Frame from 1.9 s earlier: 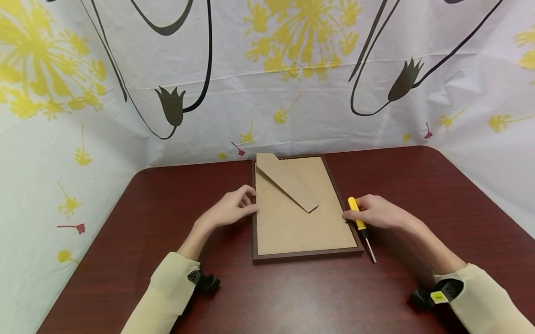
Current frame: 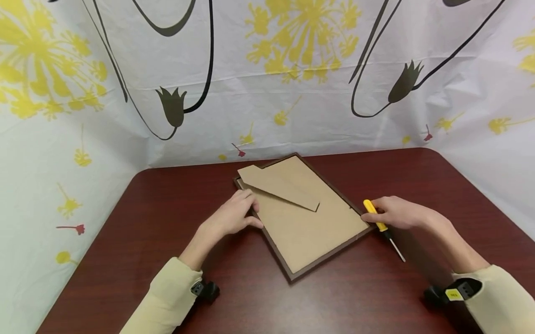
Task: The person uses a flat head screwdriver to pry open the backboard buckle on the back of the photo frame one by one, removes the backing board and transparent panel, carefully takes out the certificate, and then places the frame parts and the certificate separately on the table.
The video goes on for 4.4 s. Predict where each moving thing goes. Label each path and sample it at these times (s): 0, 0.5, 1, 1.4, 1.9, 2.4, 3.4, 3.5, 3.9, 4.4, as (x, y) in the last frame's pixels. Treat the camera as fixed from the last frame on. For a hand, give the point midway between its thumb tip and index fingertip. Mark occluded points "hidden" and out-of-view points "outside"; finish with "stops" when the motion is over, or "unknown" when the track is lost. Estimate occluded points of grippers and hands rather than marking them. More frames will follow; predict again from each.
yellow-handled screwdriver: (384, 229) (371, 205) (380, 221) (374, 223) (366, 206) (368, 221) (361, 210) (361, 210) (362, 212) (361, 195)
left hand: (265, 220) (272, 232) (260, 196) (260, 202) (258, 219) (244, 203) (236, 215) (237, 211) (249, 208) (256, 216)
right hand: (375, 220) (366, 198) (372, 211) (368, 212) (361, 198) (361, 211) (354, 202) (354, 202) (355, 203) (359, 186)

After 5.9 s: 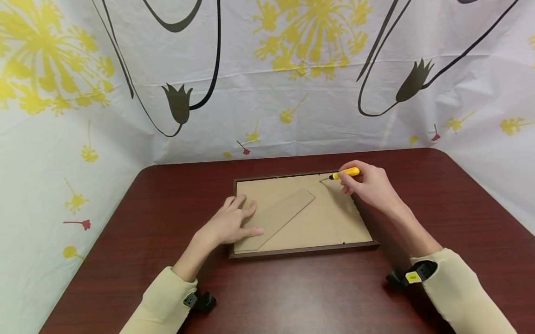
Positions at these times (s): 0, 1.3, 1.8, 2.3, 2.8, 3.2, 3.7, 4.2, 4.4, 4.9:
yellow-handled screwdriver: (339, 174) (338, 176) (337, 176) (335, 176) (332, 168) (327, 162) (330, 171) (325, 157) (324, 155) (323, 153)
left hand: (264, 217) (274, 227) stops
right hand: (343, 175) (342, 178) (340, 178) (338, 179) (334, 169) (332, 163) (331, 173) (327, 159) (326, 156) (325, 153)

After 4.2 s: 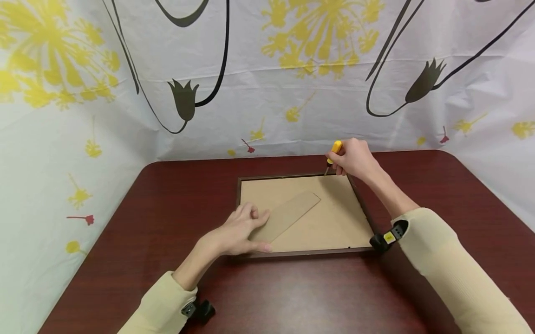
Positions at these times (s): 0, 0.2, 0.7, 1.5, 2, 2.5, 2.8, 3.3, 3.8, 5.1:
yellow-handled screwdriver: (332, 158) (330, 155) (330, 155) (344, 165) (372, 156) (397, 154) (410, 162) (418, 189) (416, 221) (417, 243)
right hand: (334, 160) (333, 156) (331, 153) (344, 161) (367, 152) (392, 150) (404, 154) (411, 163) (402, 191) (396, 214)

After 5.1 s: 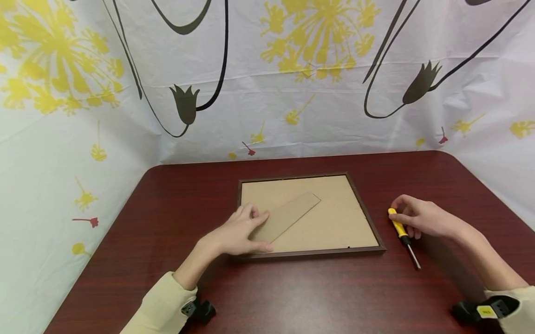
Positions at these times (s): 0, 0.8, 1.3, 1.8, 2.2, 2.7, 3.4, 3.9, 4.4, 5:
tan backing board with stand: (303, 213) (303, 213) (303, 213) (303, 213) (303, 213) (303, 213) (302, 213) (302, 213) (303, 212) (321, 210)
left hand: (275, 229) (275, 226) (262, 208) (241, 199) (235, 200) (244, 203) stops
right hand: (395, 213) (397, 209) (385, 202) (367, 202) (354, 200) (328, 204) (309, 203) (310, 200) (312, 198) (329, 197)

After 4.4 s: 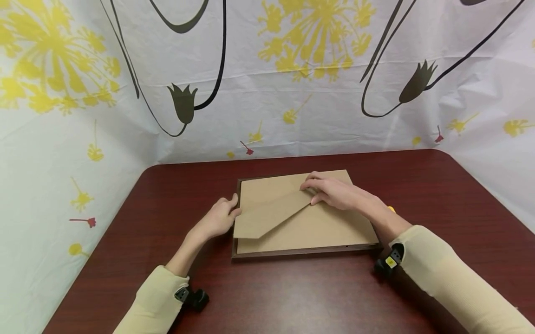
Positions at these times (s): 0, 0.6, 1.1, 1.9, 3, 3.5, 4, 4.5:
tan backing board with stand: (301, 211) (319, 209) (322, 210) (322, 210) (328, 206) (336, 201) (363, 172) (386, 174)
right hand: (310, 196) (327, 195) (333, 195) (373, 192) (384, 193) (394, 182) (427, 173) (456, 179)

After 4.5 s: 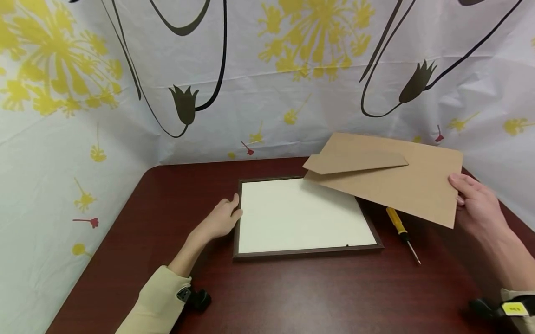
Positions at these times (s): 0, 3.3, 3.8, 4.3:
tan backing board with stand: (385, 173) hidden hidden (447, 189)

